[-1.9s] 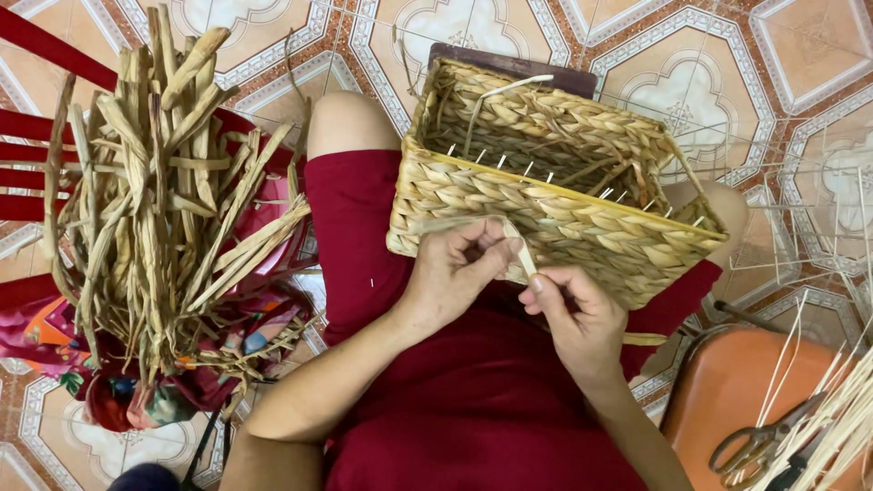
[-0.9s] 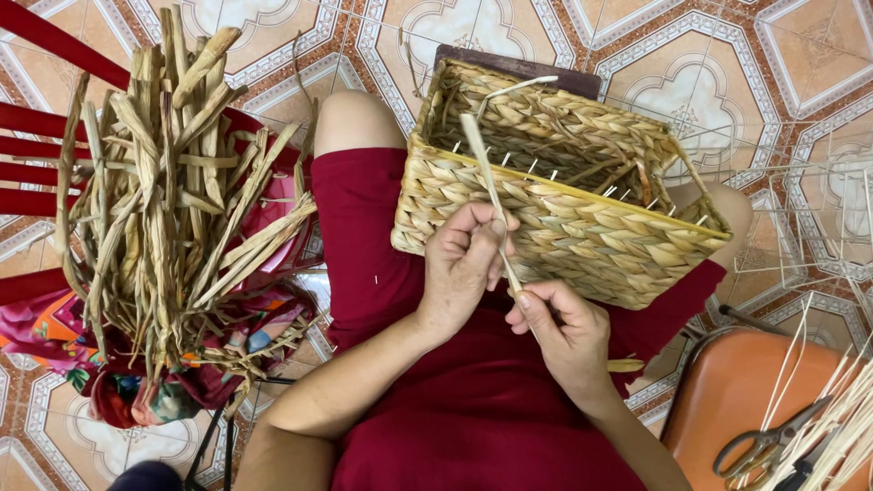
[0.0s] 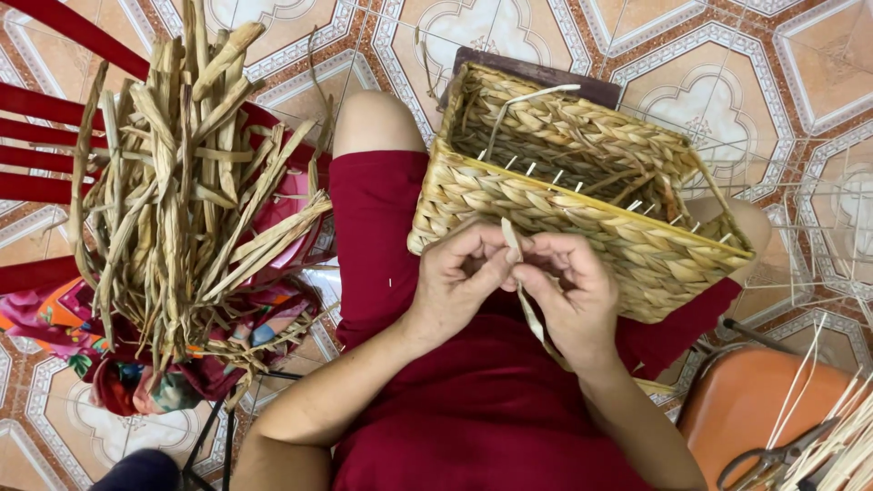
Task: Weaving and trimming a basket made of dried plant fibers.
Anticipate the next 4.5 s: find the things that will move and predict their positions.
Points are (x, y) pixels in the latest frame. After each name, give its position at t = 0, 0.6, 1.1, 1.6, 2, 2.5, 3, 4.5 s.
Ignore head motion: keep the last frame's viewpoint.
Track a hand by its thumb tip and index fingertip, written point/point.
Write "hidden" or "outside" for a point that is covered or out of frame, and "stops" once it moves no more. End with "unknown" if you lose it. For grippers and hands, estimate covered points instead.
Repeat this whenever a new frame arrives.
woven rectangular basket: (578, 192) (565, 180) (563, 178) (563, 181) (564, 185) (568, 189) (580, 177) (559, 212)
long flat dried fiber strip: (536, 327) (504, 179) (489, 176) (453, 161) (491, 181) (561, 231) (691, 178) (522, 59)
left hand: (513, 253)/(521, 245) (446, 172)/(445, 158) (451, 159)/(450, 148) (452, 162)/(451, 155) (457, 160)/(452, 158) (458, 156)/(452, 153) (473, 139)/(460, 133) (458, 163)/(455, 160)
right hand: (520, 266)/(530, 241) (508, 184)/(516, 174) (495, 188)/(508, 176) (448, 167)/(458, 162) (483, 209)/(514, 177) (627, 292)/(631, 253) (842, 293)/(842, 284) (508, 44)/(500, 57)

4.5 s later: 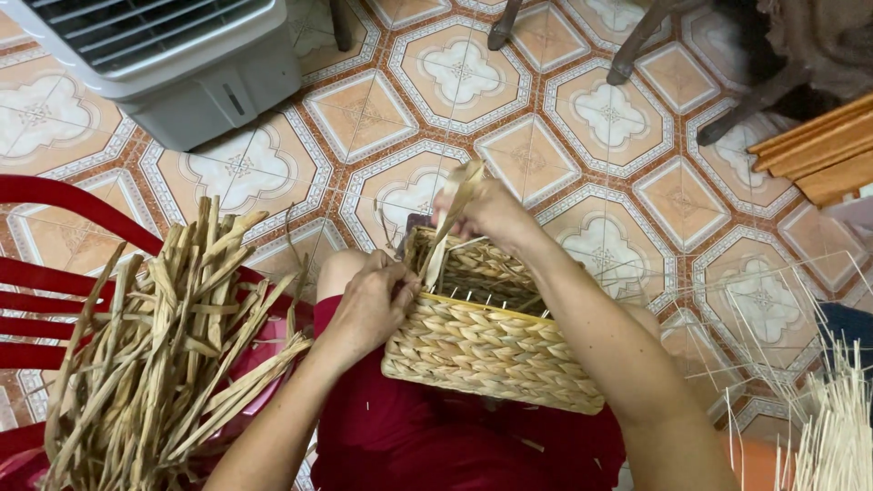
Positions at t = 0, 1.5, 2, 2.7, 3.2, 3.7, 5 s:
woven rectangular basket: (499, 319) (501, 319) (502, 320) (503, 304) stops
long flat dried fiber strip: (453, 211) (457, 202) (452, 199) (441, 212) (437, 218) (435, 218) (428, 225)
right hand: (442, 202)/(437, 210) (431, 241)/(423, 235) (432, 243)/(423, 237) (435, 238)/(429, 235) (432, 243)/(423, 237) (429, 244)/(419, 240) (419, 317)/(426, 310)

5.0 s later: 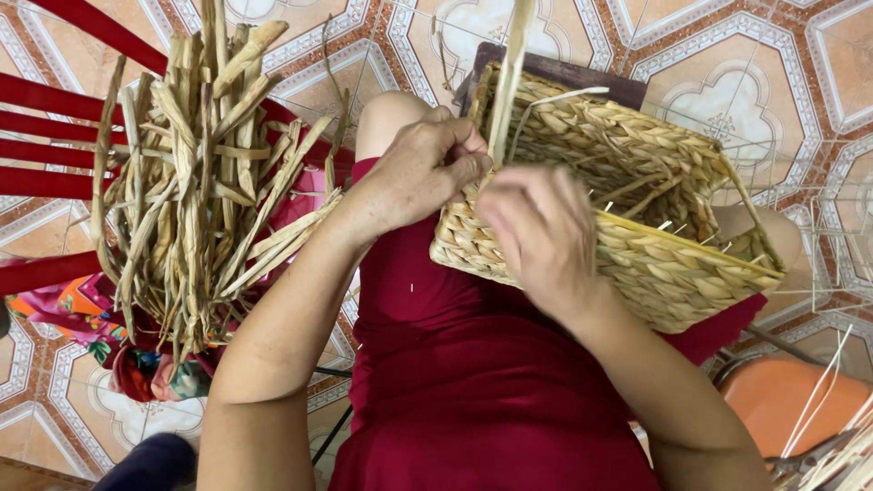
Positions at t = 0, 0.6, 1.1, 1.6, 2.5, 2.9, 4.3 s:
long flat dried fiber strip: (510, 75) (506, 348) (556, 250) (582, 65) (575, 69) (587, 75) (506, 300)
left hand: (487, 162)/(478, 168) (481, 158)/(474, 167) (478, 172)/(488, 166) (502, 174)/(486, 174) (491, 171)/(484, 163) (485, 187)/(480, 163) (491, 168)/(480, 171)
right hand: (480, 205)/(491, 198) (458, 303)/(449, 292) (725, 357)/(653, 337) (678, 50)/(624, 59) (541, 61)/(535, 72) (523, 84)/(519, 87) (516, 289)/(501, 261)

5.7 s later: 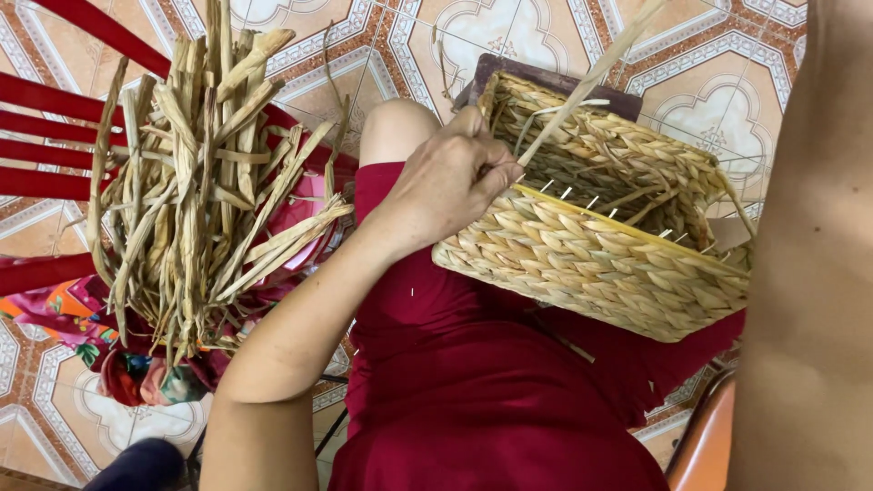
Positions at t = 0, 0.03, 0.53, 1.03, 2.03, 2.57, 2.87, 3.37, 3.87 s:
long flat dried fiber strip: (593, 78) (593, 78) (575, 67) (582, 78) (518, 111) (558, 313) (553, 306) (637, 100) (583, 69)
left hand: (516, 178)/(510, 175) (516, 175)/(510, 177) (503, 172)/(499, 180) (507, 200)/(498, 185) (497, 169)/(489, 184) (497, 164)/(483, 182) (504, 175)/(502, 173) (488, 184)/(510, 172) (508, 168)/(504, 178)

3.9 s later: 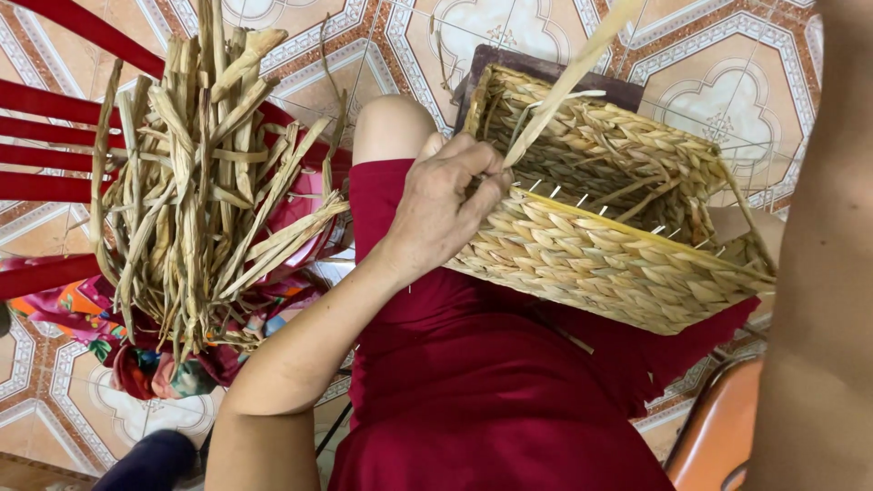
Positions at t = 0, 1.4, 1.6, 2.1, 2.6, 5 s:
woven rectangular basket: (595, 202) (583, 203) (585, 205) (582, 206) (583, 209) (576, 209)
long flat dried fiber strip: (573, 75) (505, 103) (508, 106) (504, 315) (528, 305) (587, 94)
left hand: (500, 176)/(496, 186) (496, 177)/(481, 188) (495, 178)/(480, 187) (496, 181)/(475, 189) (494, 177)/(473, 191) (485, 205)/(478, 197)

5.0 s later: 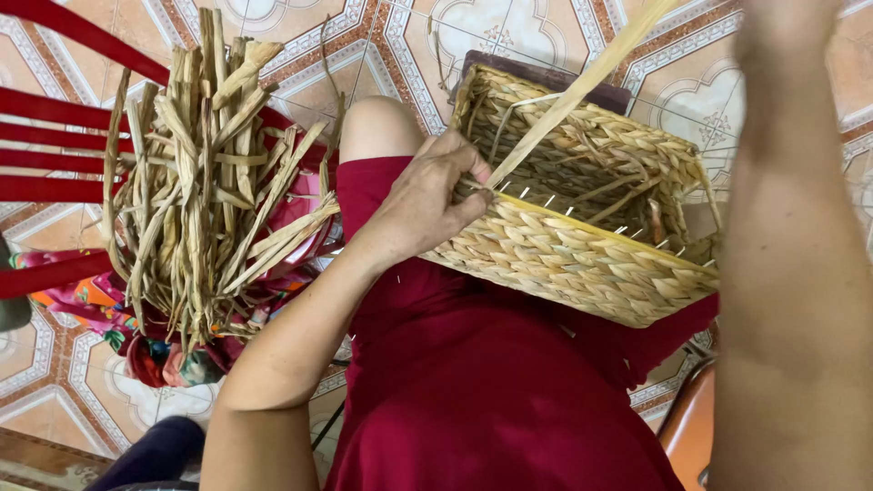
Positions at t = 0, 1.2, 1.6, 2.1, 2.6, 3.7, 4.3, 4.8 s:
long flat dried fiber strip: (584, 85) (510, 124) (497, 287) (538, 336) (620, 337) (588, 87) (550, 108) (517, 135)
left hand: (484, 195)/(477, 187) (496, 178)/(475, 190) (495, 176)/(477, 174) (492, 176)/(471, 179) (485, 207)/(491, 194) (484, 186)/(483, 189) (490, 205)/(483, 185) (490, 194)/(483, 194)

